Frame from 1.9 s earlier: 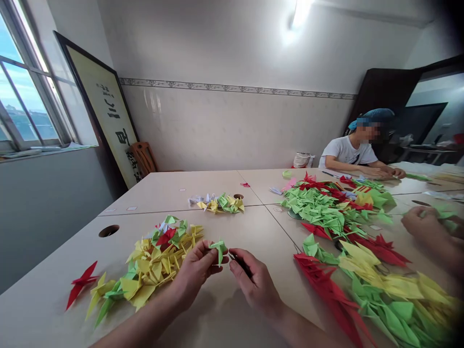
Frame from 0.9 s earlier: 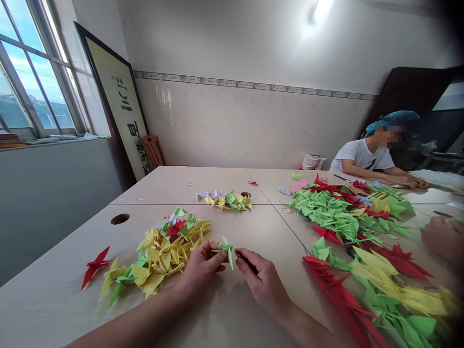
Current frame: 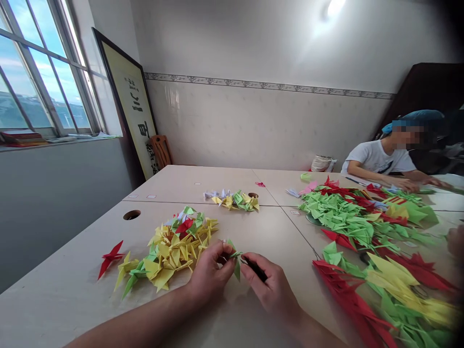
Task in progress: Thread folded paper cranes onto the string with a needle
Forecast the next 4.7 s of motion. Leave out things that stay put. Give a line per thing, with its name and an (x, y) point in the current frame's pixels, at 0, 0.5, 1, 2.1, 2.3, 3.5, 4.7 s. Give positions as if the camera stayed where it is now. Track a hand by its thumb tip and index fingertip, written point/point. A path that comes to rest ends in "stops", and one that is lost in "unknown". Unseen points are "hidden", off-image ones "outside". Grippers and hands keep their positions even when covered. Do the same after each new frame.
black needle tool: (254, 268) (257, 258) (258, 255) (260, 251) (264, 257) (257, 265) (260, 257)
green paper crane: (235, 257) (206, 212) (189, 212) stops
yellow paper crane: (225, 202) (225, 202) (225, 202) (233, 191) (243, 254) (241, 254) (209, 229)
left hand: (235, 259)/(235, 261) (209, 216)/(213, 215) (199, 189)/(206, 188) (227, 187)/(224, 190) (235, 239)/(227, 241) (233, 256)/(239, 264) (205, 232)/(206, 238)
right hand: (244, 266)/(240, 262) (248, 258)/(244, 256) (249, 252)/(244, 253) (252, 247)/(247, 248) (254, 255)/(249, 249) (249, 262)/(243, 260) (250, 255)/(247, 256)

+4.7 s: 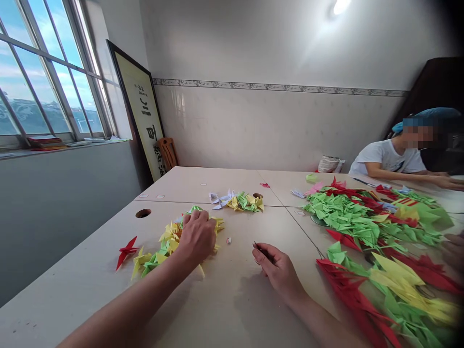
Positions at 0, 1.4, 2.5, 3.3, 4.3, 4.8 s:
black needle tool: (264, 252) (264, 248) (263, 256) (263, 259) (259, 264) (264, 256)
lavender paper crane: (218, 202) (231, 196) (243, 243) (250, 258) (244, 247) (212, 226)
left hand: (212, 228)/(213, 234) (227, 202)/(228, 201) (242, 239)/(241, 244) (246, 256)/(253, 253) (248, 255)/(249, 252) (218, 225)/(219, 229)
right hand: (254, 250)/(251, 252) (256, 246)/(251, 248) (256, 252)/(249, 246) (254, 257)/(249, 255) (248, 262)/(249, 272) (252, 254)/(253, 264)

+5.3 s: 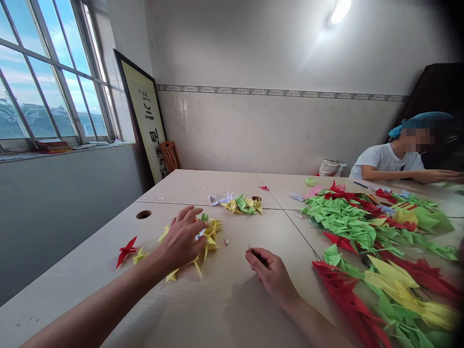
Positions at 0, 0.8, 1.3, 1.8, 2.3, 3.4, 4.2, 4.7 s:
black needle tool: (258, 257) (257, 247) (265, 255) (258, 259) (258, 262) (263, 258) (260, 258) (262, 261)
lavender paper crane: (214, 200) (222, 196) (243, 241) (243, 251) (245, 258) (238, 243) (239, 247) (245, 252)
left hand: (202, 234)/(208, 228) (230, 196)/(227, 195) (239, 240)/(240, 234) (239, 248)/(244, 248) (243, 255)/(248, 253) (244, 247)/(241, 246) (242, 253)/(243, 250) (247, 255)/(250, 253)
right hand: (248, 254)/(248, 263) (248, 245)/(249, 256) (256, 249)/(250, 241) (251, 254)/(244, 251) (249, 259)/(245, 261) (250, 255)/(245, 256) (248, 259)/(248, 252) (249, 257)/(246, 248)

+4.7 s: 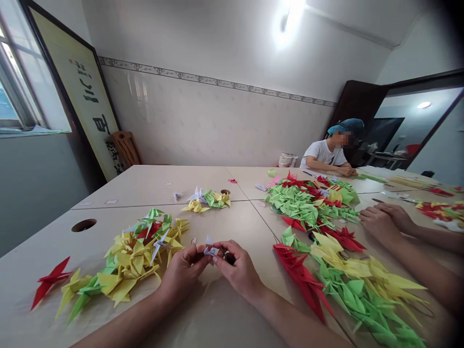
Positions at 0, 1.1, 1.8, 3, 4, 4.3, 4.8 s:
black needle tool: (228, 257) (230, 246) (228, 256) (220, 244) (218, 257) (219, 255) (220, 259)
lavender paper crane: (212, 250) (211, 247) (182, 204) (149, 215) stops
left hand: (213, 254)/(216, 251) (213, 257)/(215, 252) (184, 212)/(190, 203) (184, 175)/(179, 178) (207, 256)/(214, 247) (208, 243)/(210, 246) (204, 235)/(204, 237)
right hand: (215, 255)/(212, 246) (217, 247)/(215, 244) (216, 246)/(213, 248) (216, 239)/(210, 245) (211, 258)/(206, 253) stops

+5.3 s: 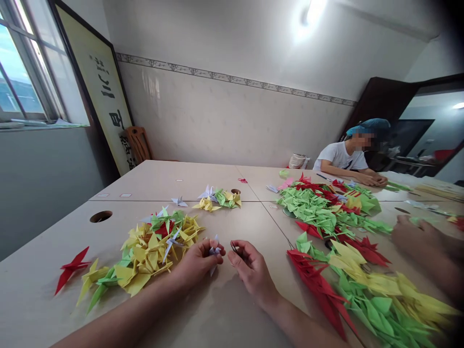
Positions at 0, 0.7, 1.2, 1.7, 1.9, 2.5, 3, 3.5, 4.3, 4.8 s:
black needle tool: (240, 254) (239, 252) (241, 248) (241, 248) (242, 246) (233, 250) (245, 249) (241, 256) (242, 246) (241, 244)
lavender paper crane: (215, 252) (228, 253) (178, 202) (177, 207) (177, 210) (176, 217) stops
yellow paper crane: (207, 204) (207, 204) (207, 204) (211, 213) (214, 217) (222, 232) (220, 236) (224, 242) (180, 191) hidden
left hand: (227, 253)/(222, 250) (225, 268)/(234, 268) (189, 221)/(194, 217) (225, 205)/(224, 202) (225, 199)/(223, 198) (227, 233)/(222, 235) (221, 241)/(218, 219) (219, 248)/(226, 229) (180, 194)/(186, 193) (209, 196)/(207, 195)
right hand: (230, 251)/(229, 245) (230, 251)/(228, 248) (231, 249)/(229, 246) (231, 246)/(229, 245) (232, 245)/(229, 244) (230, 249)/(224, 253) (236, 245)/(230, 248) (232, 251)/(228, 258) (234, 243)/(228, 247) (234, 239)/(228, 244)

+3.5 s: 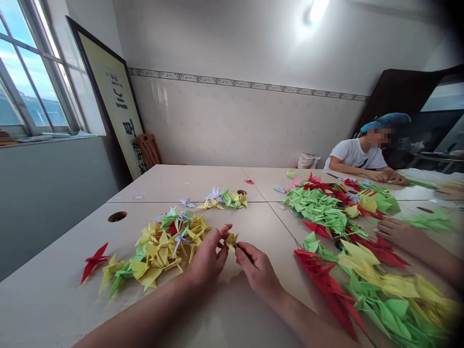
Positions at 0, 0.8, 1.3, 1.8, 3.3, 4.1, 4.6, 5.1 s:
black needle tool: (246, 253) (247, 244) (247, 242) (247, 242) (249, 246) (243, 251) (246, 247) (250, 242)
yellow paper crane: (231, 241) (188, 192) hidden hidden hidden hidden hidden hidden
yellow paper crane: (211, 204) (211, 204) (211, 204) (211, 204) (225, 236) (216, 223) hidden hidden
yellow paper crane: hidden hidden hidden hidden (218, 204) (218, 204) (224, 204) (234, 216)
left hand: (224, 246)/(231, 228) (187, 195)/(193, 194) (215, 197)/(213, 196) (215, 198)/(213, 194) (223, 239)/(224, 225) (215, 224)/(219, 225) (222, 207)/(224, 205) (233, 214)/(235, 215)
right hand: (236, 248)/(233, 255) (239, 241)/(234, 245) (239, 237)/(234, 242) (239, 237)/(234, 242) (240, 242)/(237, 247) (234, 250)/(235, 260) (237, 243)/(235, 250) (243, 234)/(237, 242)

